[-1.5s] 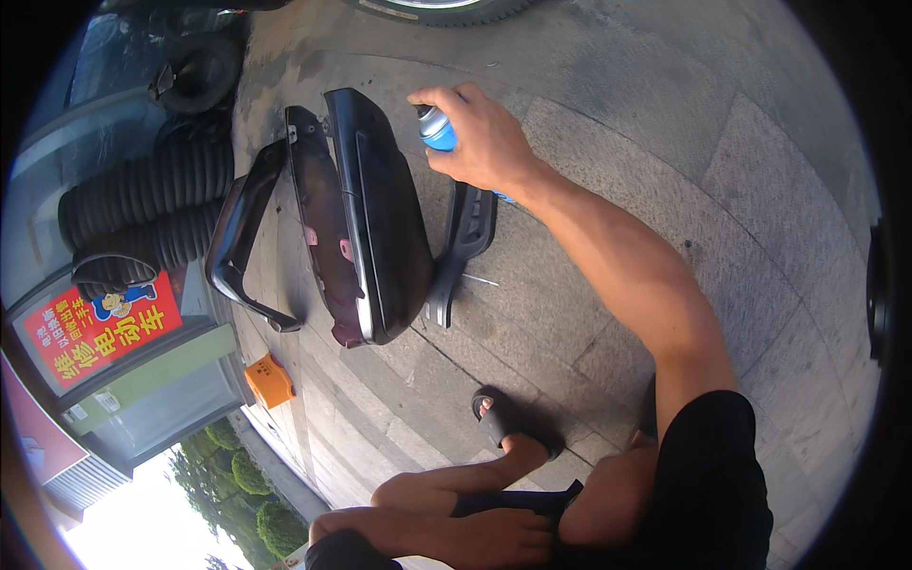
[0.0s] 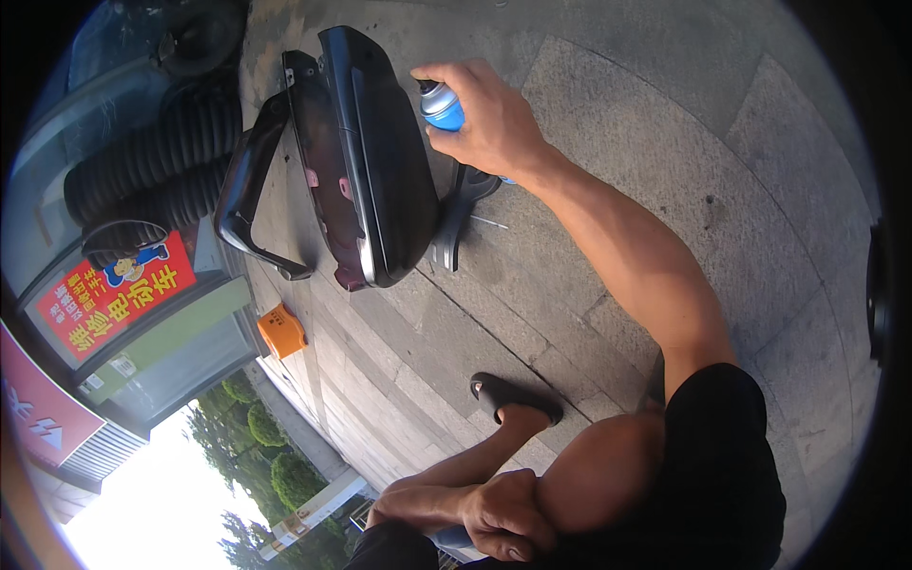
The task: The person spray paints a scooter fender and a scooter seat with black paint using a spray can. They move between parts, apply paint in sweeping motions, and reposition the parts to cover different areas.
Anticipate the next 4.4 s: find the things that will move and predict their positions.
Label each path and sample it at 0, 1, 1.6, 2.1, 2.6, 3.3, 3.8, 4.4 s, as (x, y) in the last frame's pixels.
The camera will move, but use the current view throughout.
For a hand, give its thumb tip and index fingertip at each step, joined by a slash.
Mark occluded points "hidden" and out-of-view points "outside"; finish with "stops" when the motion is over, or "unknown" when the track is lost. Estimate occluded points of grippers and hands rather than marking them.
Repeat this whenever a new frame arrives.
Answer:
blue spray paint can: (452, 120) (485, 173) (462, 104) (492, 176) (490, 189) (475, 232) (467, 241) (458, 252)
left hand: (531, 553)/(536, 541) (535, 550)/(544, 538) (534, 556)/(544, 544) (541, 554)/(553, 543) (541, 561)/(554, 551) (539, 562)/(552, 551) (512, 556)/(518, 551) (494, 547)/(502, 536)
right hand: (437, 135)/(417, 81) (472, 179)/(459, 132) (444, 112)/(440, 58) (476, 178)/(466, 130) (475, 197)/(468, 150) (461, 235)/(444, 190) (459, 245)/(438, 204) (453, 255)/(426, 221)

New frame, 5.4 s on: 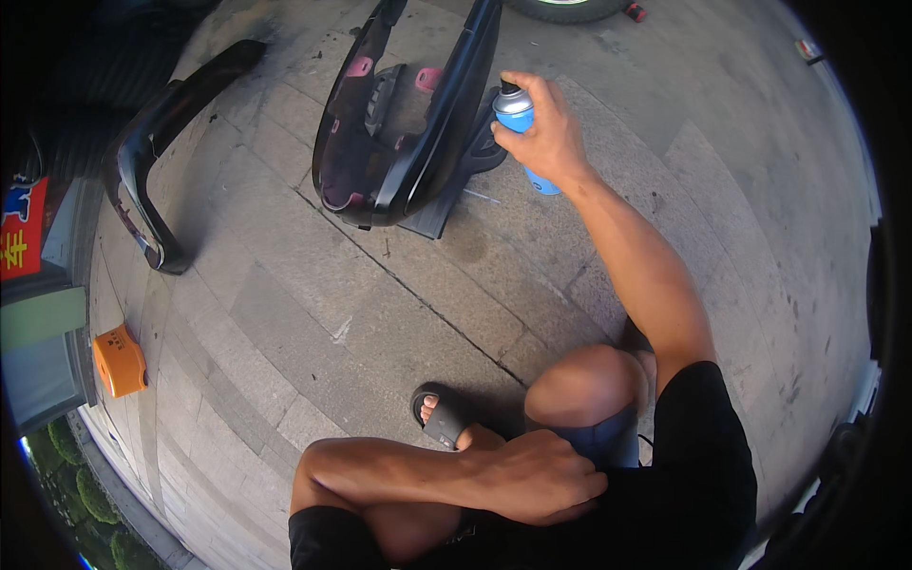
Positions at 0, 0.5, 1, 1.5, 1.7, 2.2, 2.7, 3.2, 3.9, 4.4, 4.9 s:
blue spray paint can: (523, 133) (535, 162) (513, 190) (499, 209) (501, 205) (502, 159) (491, 196) (482, 197) (488, 168) (475, 164) (479, 137)
left hand: (584, 505)/(572, 490) (588, 548)/(594, 532) (616, 512)/(624, 504) (628, 514)/(639, 502) (639, 513)/(648, 495) (650, 494)/(658, 482) (641, 488)/(646, 482) (631, 497)/(640, 489) (619, 502)/(631, 492) (639, 482)/(648, 470) (655, 450)/(660, 436)
right hand: (498, 132)/(503, 82) (505, 156)/(519, 106) (490, 189)/(506, 145) (480, 204)/(500, 166) (483, 201)/(503, 162) (484, 152)/(509, 116) (473, 189)/(493, 151) (467, 191)/(486, 156) (476, 158)/(497, 124) (465, 149)/(479, 118) (472, 120)/(485, 91)

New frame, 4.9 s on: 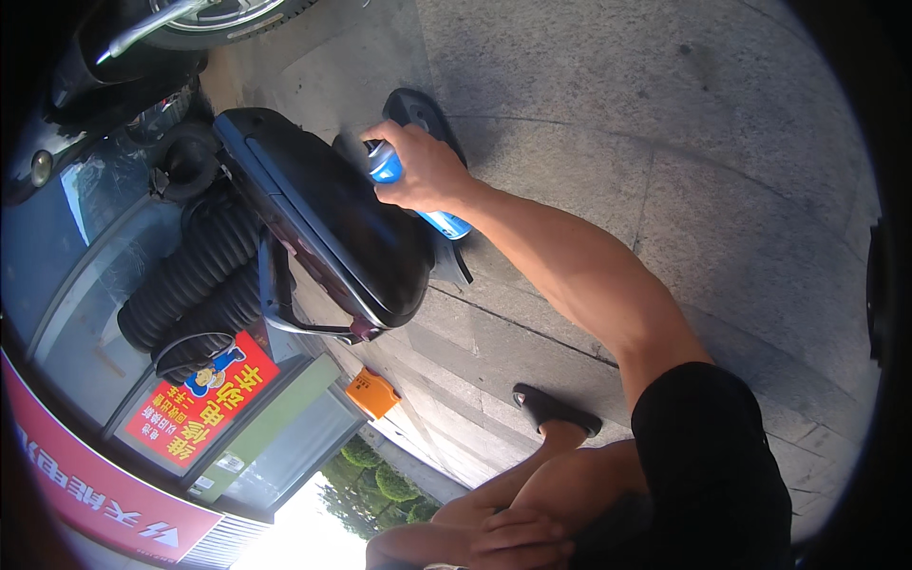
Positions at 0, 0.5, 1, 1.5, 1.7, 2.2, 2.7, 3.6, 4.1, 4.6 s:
blue spray paint can: (410, 187) (448, 202) (474, 253) (482, 251) (489, 268) (489, 283) (478, 259) (482, 278) (479, 293) (480, 301)
left hand: outside/(562, 569) outside/(559, 567) (537, 563)/(541, 562) (533, 552)/(531, 557) (534, 556)/(532, 562) (538, 557)/(531, 566) (527, 564)/outside stops
right hand: (382, 190)/(371, 138) (419, 205)/(405, 151) (453, 257)/(446, 209) (460, 256)/(453, 209) (465, 268)/(458, 222) (467, 280)/(459, 238) (454, 260)/(454, 211) (459, 275)/(460, 231) (458, 289)/(456, 245) (459, 300)/(455, 256)

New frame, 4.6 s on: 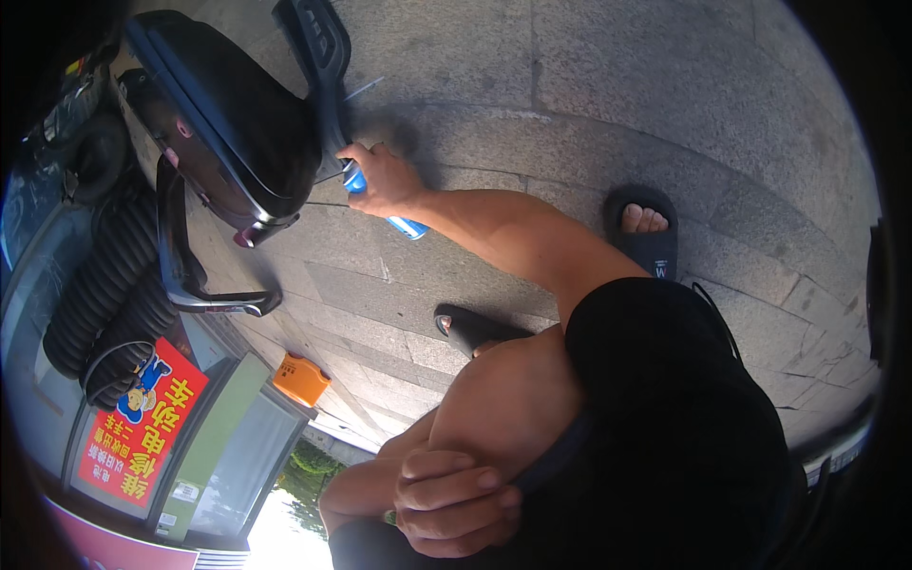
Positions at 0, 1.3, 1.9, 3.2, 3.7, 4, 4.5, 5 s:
blue spray paint can: (379, 198) (346, 160) (344, 162) (304, 151) (280, 143) (301, 169) (280, 138) (301, 165)
left hand: (512, 494)/(509, 513) (445, 465)/(441, 453) (447, 489)/(443, 476) (473, 500)/(462, 484) (470, 498)/(459, 484) (461, 493)/(453, 476) (442, 477)/(441, 465) (419, 460)/(419, 452)
right hand: (355, 200)/(346, 153) (321, 166)/(287, 122) (318, 165)/(279, 123) (297, 157)/(243, 145) (285, 155)/(230, 149) (301, 173)/(244, 166) (283, 148)/(226, 136) (304, 175)/(252, 148)

